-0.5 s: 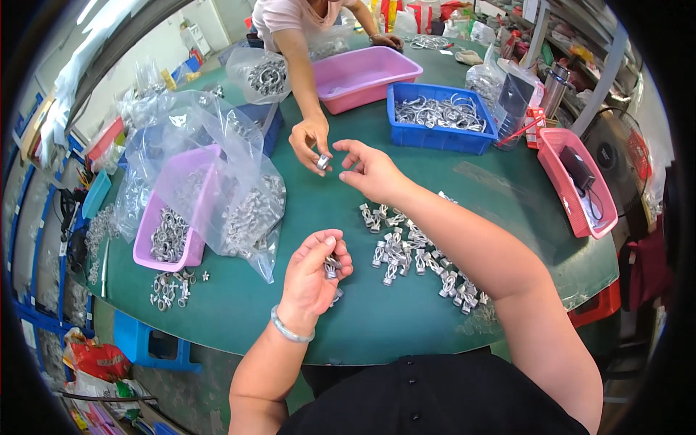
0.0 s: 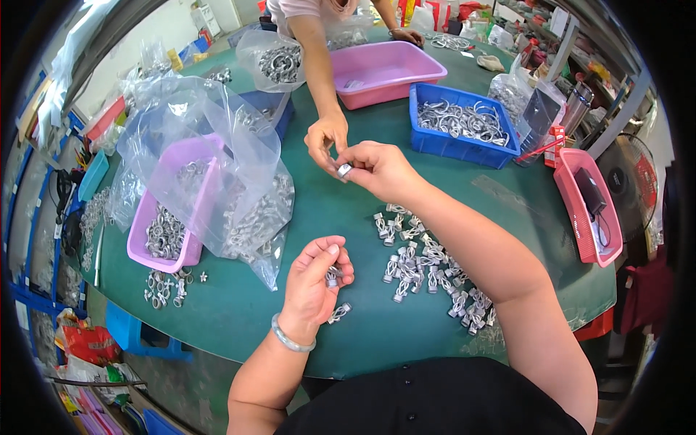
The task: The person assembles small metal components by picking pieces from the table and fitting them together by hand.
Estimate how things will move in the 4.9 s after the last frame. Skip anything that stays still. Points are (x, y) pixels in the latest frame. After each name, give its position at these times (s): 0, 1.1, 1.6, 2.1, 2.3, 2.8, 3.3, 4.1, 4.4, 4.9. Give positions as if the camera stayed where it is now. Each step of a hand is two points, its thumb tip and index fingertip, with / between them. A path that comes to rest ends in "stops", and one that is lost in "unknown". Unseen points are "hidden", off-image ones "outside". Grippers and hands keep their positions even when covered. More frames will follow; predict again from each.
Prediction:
wide silver metal ring: (344, 171) (372, 261) (371, 262) (370, 266) (370, 267) (367, 269) (366, 269) (367, 270) (366, 273) (371, 275)
handful of small silver metal clips: (332, 276) (344, 282) (344, 284) (344, 284) (346, 283) (343, 284) (343, 287) (342, 287) (357, 303) (345, 288)
left hand: (330, 247)/(339, 242) (361, 265)/(369, 259) (363, 267)/(369, 260) (368, 275)/(367, 262) (369, 275)/(365, 263) (367, 276)/(361, 264) (367, 278)/(362, 268) (362, 277)/(362, 268) (353, 274)/(369, 269) (366, 282)/(367, 267)
right hand: (344, 177)/(338, 165) (386, 266)/(373, 251) (385, 266)/(374, 253) (385, 261)/(375, 243) (384, 261)/(374, 242) (382, 262)/(371, 247) (381, 260)/(371, 253) (383, 268)/(373, 257) (384, 271)/(372, 253) (386, 281)/(372, 262)

